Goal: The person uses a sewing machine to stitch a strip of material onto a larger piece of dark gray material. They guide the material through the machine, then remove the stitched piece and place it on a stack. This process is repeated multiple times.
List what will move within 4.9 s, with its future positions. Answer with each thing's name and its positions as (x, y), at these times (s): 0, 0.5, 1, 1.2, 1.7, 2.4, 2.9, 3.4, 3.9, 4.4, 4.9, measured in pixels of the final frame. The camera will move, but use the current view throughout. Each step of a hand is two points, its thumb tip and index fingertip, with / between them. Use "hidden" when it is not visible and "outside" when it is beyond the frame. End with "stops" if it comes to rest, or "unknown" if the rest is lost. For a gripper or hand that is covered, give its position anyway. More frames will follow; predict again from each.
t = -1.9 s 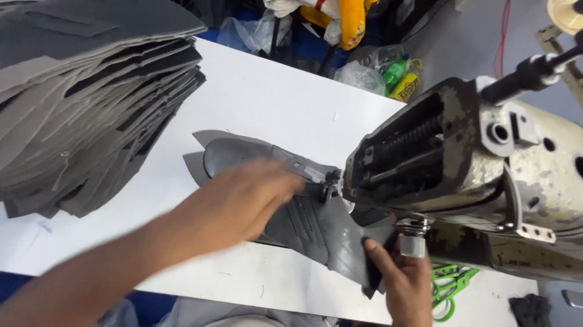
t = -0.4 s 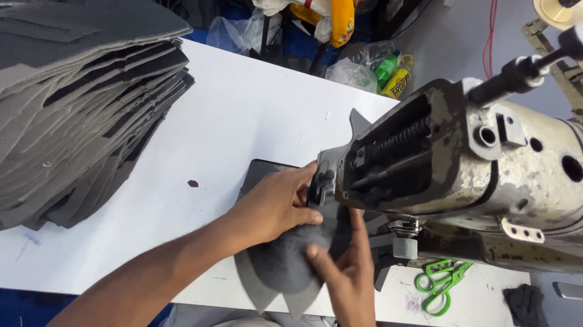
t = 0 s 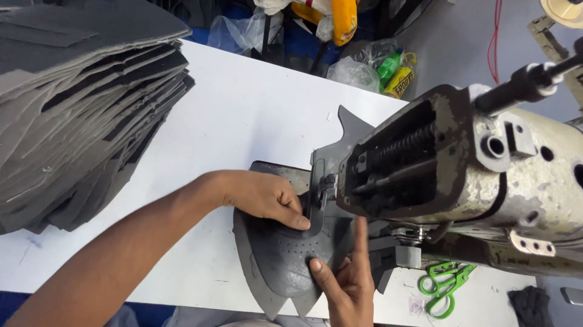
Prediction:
dark gray shoe upper: (291, 241) (292, 230) (300, 230) (302, 234) (297, 180) (294, 230) (297, 190) (300, 196) (307, 180) (313, 163) (310, 150)
left hand: (306, 227)/(275, 230) (305, 220)/(298, 220) (313, 223)/(298, 225) (313, 223)/(305, 220) (321, 216)/(305, 214) (314, 214)/(292, 217) (313, 220)/(309, 221) (304, 255)/(310, 211) (312, 220)/(319, 183) (319, 198)/(322, 174) (318, 187)/(317, 167)
right hand: (315, 263)/(356, 216) (313, 253)/(338, 221) (346, 229)/(349, 214) (361, 230)/(357, 213) (369, 206)/(369, 195) (331, 241)/(345, 212) (316, 296)/(335, 258) (341, 271)/(349, 236) (351, 261)/(367, 225) (363, 229)/(375, 219) (418, 220)/(420, 211)

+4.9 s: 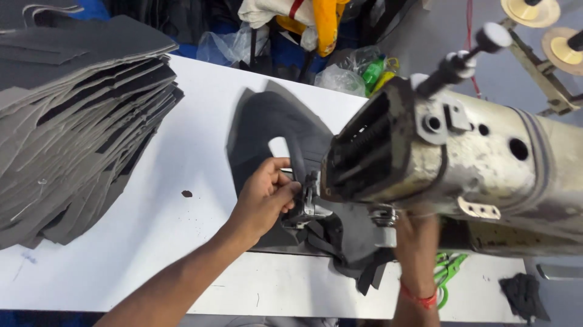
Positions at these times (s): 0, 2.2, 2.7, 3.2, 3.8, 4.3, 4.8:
dark gray shoe upper: (291, 154) (223, 165) stops
dark gray shoe upper: (64, 50) (51, 85) (241, 272) (301, 256) (298, 220) (286, 240) (281, 248)
black U-shaped strip: hidden (283, 319) hidden hidden hidden (350, 295) (316, 265)
left hand: (300, 189)/(299, 170) (3, 56)/outside outside (276, 272)/(283, 258) (286, 215)/(285, 201) (286, 277)/(300, 266) (291, 285)/(295, 263)

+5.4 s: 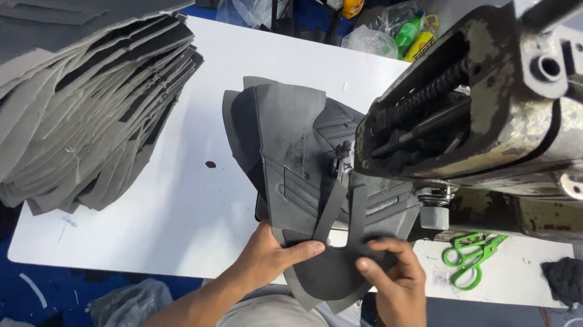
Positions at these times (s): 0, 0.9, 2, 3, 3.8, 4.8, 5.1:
dark gray shoe upper: (244, 123) (244, 123) (244, 123) (240, 147) hidden hidden hidden
dark gray shoe upper: (314, 209) (310, 199) (311, 194) (322, 193) (309, 189) (324, 170) (324, 170)
black U-shaped strip: (337, 232) (325, 214) (331, 205) (334, 204) (332, 202) (336, 170) (339, 170)
left hand: (320, 247)/(319, 229) (317, 240)/(320, 227) (319, 230)/(325, 218) (326, 217)/(329, 201) (322, 220)/(328, 205) (335, 183)/(336, 176) (329, 186)/(306, 150)
right hand: (366, 261)/(378, 247) (332, 223)/(341, 205) (332, 201)/(334, 189) (343, 39)/(348, 23) (358, 216)/(339, 189) (351, 201)/(358, 179) (354, 199)/(354, 180)

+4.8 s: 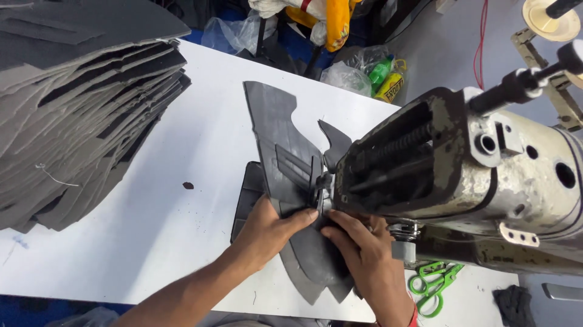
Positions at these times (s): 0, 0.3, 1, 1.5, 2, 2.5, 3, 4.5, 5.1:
dark gray shoe upper: (305, 200) (306, 200) (309, 203) (299, 202) (301, 199) (313, 218) (299, 222) (295, 224) (305, 194)
black U-shaped strip: (316, 200) (319, 200) (327, 199) (320, 197) (320, 202) (325, 213) (317, 222) (312, 202) (316, 167)
left hand: (315, 214)/(316, 206) (310, 217)/(290, 179) (323, 185)/(339, 156) (321, 181)/(351, 163) (282, 237)/(289, 206) (308, 214)/(303, 205) (318, 191)/(324, 173) (310, 205)/(304, 165) (300, 174)/(292, 153)
right hand: (329, 232)/(337, 211) (331, 230)/(332, 213) (332, 219)/(337, 209) (332, 225)/(353, 182) (334, 231)/(331, 210) (332, 225)/(331, 204) (324, 231)/(327, 213) (316, 235)/(323, 217) (334, 234)/(338, 216)

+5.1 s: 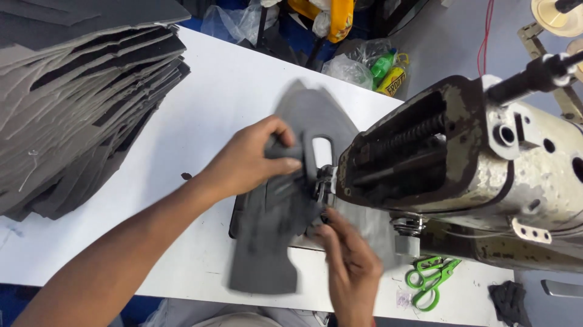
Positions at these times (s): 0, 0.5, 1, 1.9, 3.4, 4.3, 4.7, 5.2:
dark gray shoe upper: (301, 191) (282, 210) (308, 246) (302, 242) (287, 184) (291, 193) (296, 194) (298, 188)
black U-shaped strip: (312, 163) (264, 196) (299, 245) (305, 219) (292, 187) (291, 180) (292, 188) (306, 184)
left hand: (295, 171)/(287, 149) (290, 281)/(303, 260) (315, 211)/(302, 213) (311, 215)/(302, 197) (315, 217)/(298, 215) (305, 210)/(292, 211) (305, 232)/(306, 207) (304, 227)/(312, 191)
right hand: (330, 231)/(334, 212) (366, 254)/(387, 239) (315, 273)/(346, 221) (295, 271)/(335, 221) (355, 204)/(348, 194) (323, 249)/(336, 219) (325, 268)/(340, 235) (342, 237)/(352, 208)

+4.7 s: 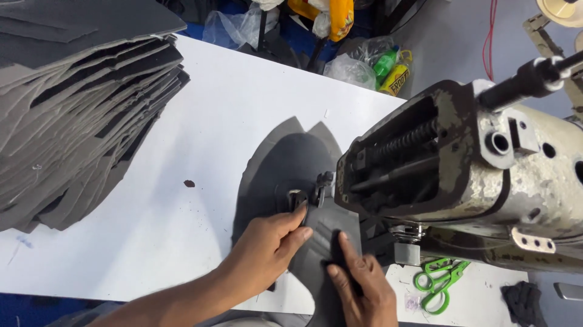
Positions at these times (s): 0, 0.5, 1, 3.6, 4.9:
dark gray shoe upper: (301, 195) (303, 190) (304, 167) (294, 216) (294, 216)
dark gray shoe upper: (68, 27) (68, 27) (68, 27) (68, 27) (44, 22)
black U-shaped strip: (296, 189) (312, 185) (317, 152) (302, 196) (302, 196)
black U-shaped strip: hidden hidden hidden (277, 306) outside
left hand: (309, 233)/(310, 208) (308, 229)/(316, 192) (312, 198)/(321, 167) (282, 290)/(292, 280) outside
right hand: (331, 270)/(345, 236) (347, 239)/(357, 209) (371, 221)/(357, 201) unknown

